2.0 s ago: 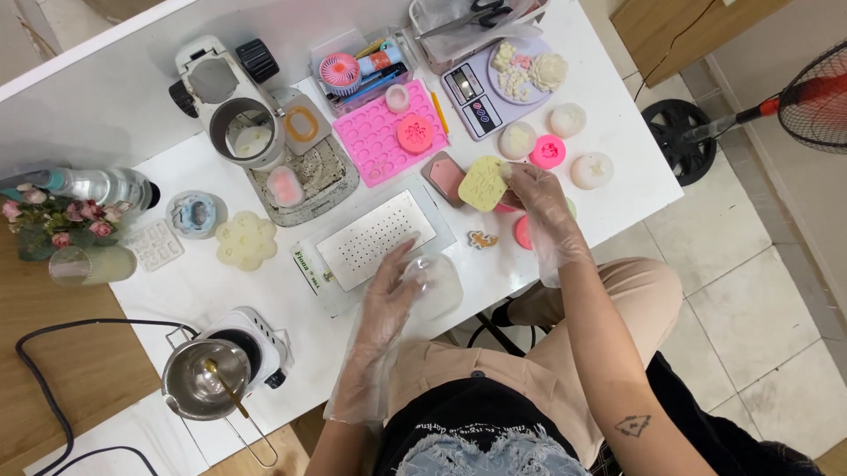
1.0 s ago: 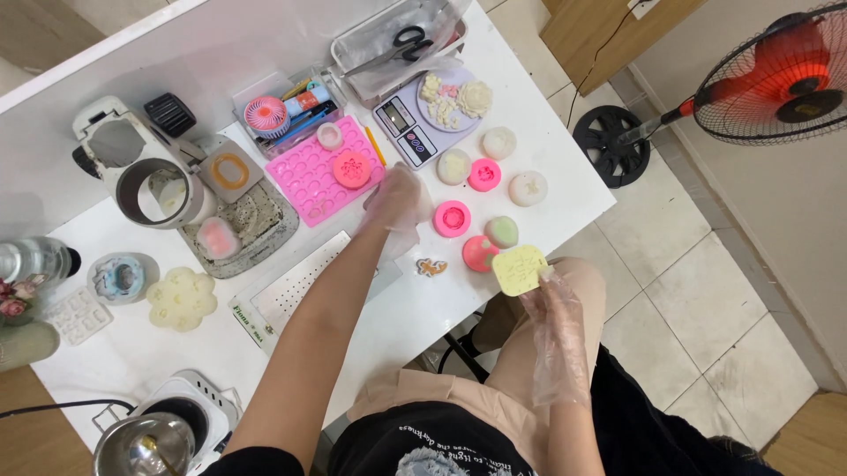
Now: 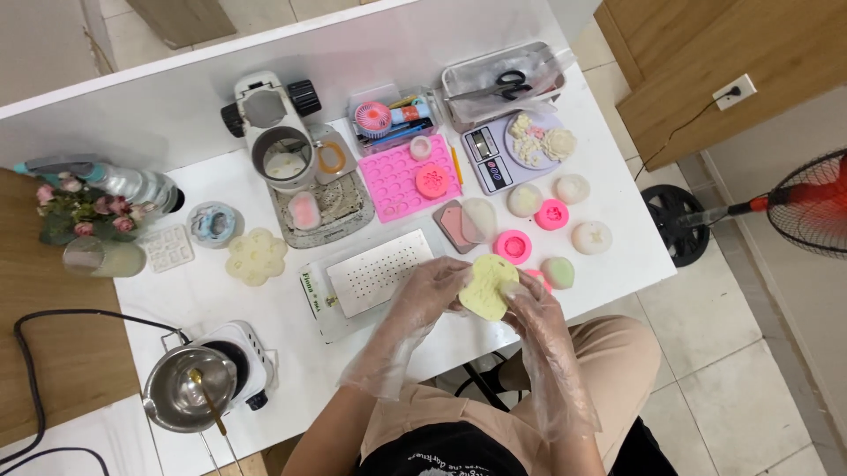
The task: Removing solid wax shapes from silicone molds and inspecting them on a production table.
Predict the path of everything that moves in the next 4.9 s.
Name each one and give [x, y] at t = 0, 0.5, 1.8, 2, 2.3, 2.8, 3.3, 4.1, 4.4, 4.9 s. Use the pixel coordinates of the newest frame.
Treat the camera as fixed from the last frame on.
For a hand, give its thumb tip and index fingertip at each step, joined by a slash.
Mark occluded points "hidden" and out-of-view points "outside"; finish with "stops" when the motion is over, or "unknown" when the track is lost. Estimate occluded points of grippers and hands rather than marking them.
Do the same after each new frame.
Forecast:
yellow wax tag: [487, 287] [413, 188] [378, 178] stops
small translucent round mold: [421, 147] [421, 147] [421, 147] [412, 154] [418, 153] [615, 188] [604, 189] [614, 202] stops
gray rectangular silicone tag mold: [455, 226] [455, 226] [455, 226] [455, 226] [455, 226] [455, 226] [455, 226] [457, 233] [458, 233] [471, 241]
pink hexagonal wax tag: [455, 226] [455, 226] [455, 226] [455, 226] [455, 226] [455, 226] [455, 226] [456, 234] [456, 234] [472, 242]
left hand: [469, 274]/[471, 273] [382, 259]/[364, 238] [336, 257]/[340, 242] [338, 261]/[341, 249] [345, 284]/[349, 272] [488, 272]/[485, 260] [479, 294]/[475, 283] [516, 304]/[507, 290] [515, 303]/[506, 287] [516, 293]/[510, 282]
right hand: [515, 289]/[510, 276] [423, 183]/[418, 182] [386, 161]/[393, 155] [386, 156]/[413, 141] [397, 152]/[420, 152] [605, 196]/[620, 176] [609, 186]/[616, 171] [477, 260]/[449, 204] [475, 260]/[454, 204] [471, 234]/[468, 210]

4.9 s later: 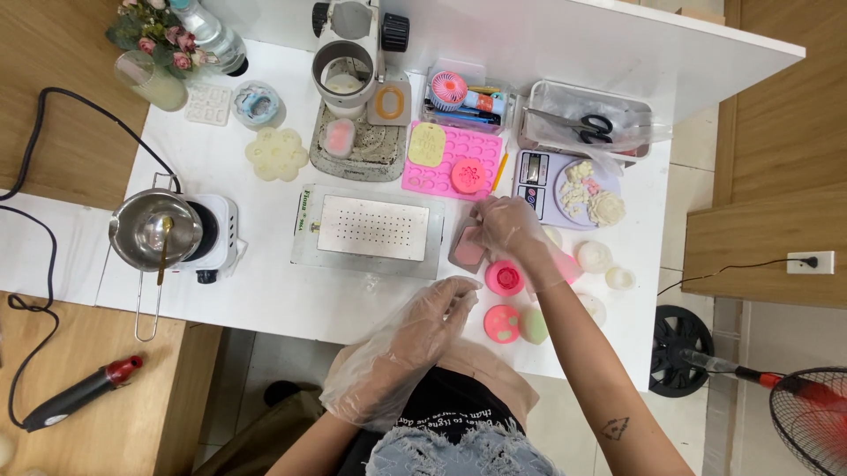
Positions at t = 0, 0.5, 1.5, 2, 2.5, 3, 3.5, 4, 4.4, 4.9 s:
gray rectangular silicone tag mold: [470, 243] [482, 210] [350, 227] [373, 208] [377, 206] [376, 214] [386, 212] [442, 197] [458, 172] [464, 156]
pink hexagonal wax tag: [470, 245] [482, 210] [350, 226] [373, 207] [377, 205] [376, 211] [386, 210] [442, 196] [463, 172] [475, 152]
coral round flower mold: [467, 176] [467, 176] [458, 179] [457, 208] [449, 215] [451, 222] [449, 220] [460, 227] stops
left hand: [472, 299]/[473, 287] [447, 250]/[440, 230] [313, 222]/[342, 216] [341, 211]/[368, 206] [346, 215]/[371, 205] [346, 226]/[368, 211] [357, 227]/[377, 212] [425, 231]/[425, 198] [427, 191]/[446, 180] [455, 198]/[458, 177]
right hand: [471, 235]/[481, 212] [492, 196]/[499, 187] [452, 195]/[460, 158] [443, 219]/[461, 187] [439, 230]/[442, 197] [451, 232]/[457, 195] [455, 232]/[449, 195] [487, 240]/[497, 215] [427, 219]/[493, 152] [469, 188]/[483, 146]

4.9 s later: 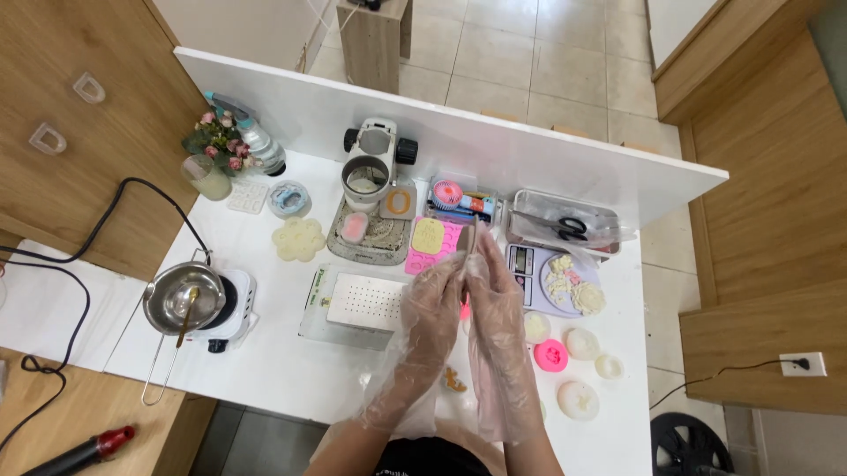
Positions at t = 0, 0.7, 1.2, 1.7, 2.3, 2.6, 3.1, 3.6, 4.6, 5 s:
gray rectangular silicone tag mold: [467, 247] [445, 248] [427, 254] [410, 267] [416, 289] [408, 304] [408, 308] [421, 310] [403, 336] [379, 335]
pink hexagonal wax tag: [476, 245] [450, 247] [431, 249] [406, 263] [415, 286] [407, 301] [407, 305] [420, 300] [484, 265] [461, 263]
left hand: [459, 275]/[462, 259] [440, 276]/[435, 266] [419, 275]/[419, 262] [385, 235]/[420, 233] [399, 275]/[407, 251] [388, 265]/[415, 266] [386, 256]/[417, 265] [401, 283]/[412, 261] [399, 304]/[405, 313] [375, 295]/[378, 305]
right hand: [471, 269]/[483, 238] [439, 280]/[464, 236] [421, 275]/[450, 238] [388, 290]/[417, 246] [433, 261]/[424, 265] [430, 271]/[415, 275] [431, 288]/[427, 264] [439, 282]/[436, 262] [488, 280]/[484, 281] [464, 280]/[465, 276]

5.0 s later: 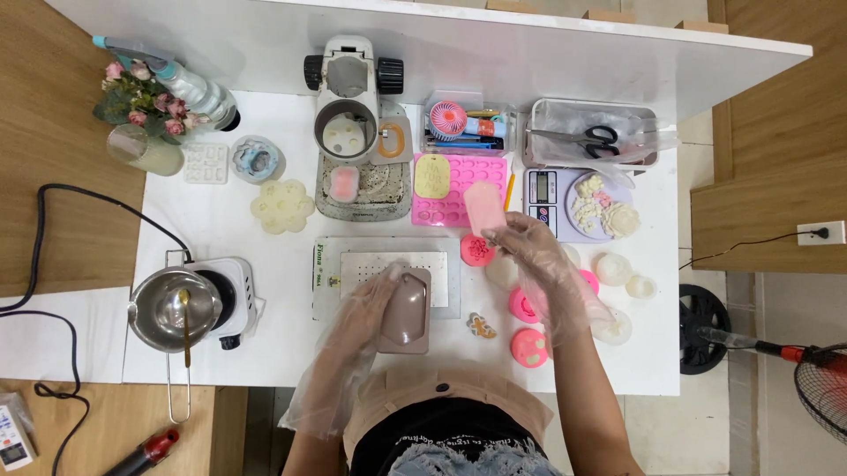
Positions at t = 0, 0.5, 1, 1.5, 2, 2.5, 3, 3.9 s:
gray rectangular silicone tag mold: [405, 309] [399, 278] [407, 266] [402, 264] [392, 258] [393, 266] [381, 270] [349, 277]
pink hexagonal wax tag: [484, 209] [463, 179] [462, 170] [457, 161] [453, 158] [452, 161] [449, 166] [448, 159]
left hand: [392, 271]/[395, 270] [386, 241]/[391, 255] [393, 232]/[405, 239] [391, 225]/[399, 246] [382, 213]/[392, 240] [381, 227]/[393, 245] [365, 231]/[375, 243] [326, 240]/[335, 246]
right hand: [491, 231]/[489, 222] [485, 195]/[484, 187] [491, 176]/[492, 173] [448, 196]/[489, 156] [444, 190]/[484, 146] [447, 189]/[481, 156] [441, 195]/[475, 160] [465, 151]/[466, 151]

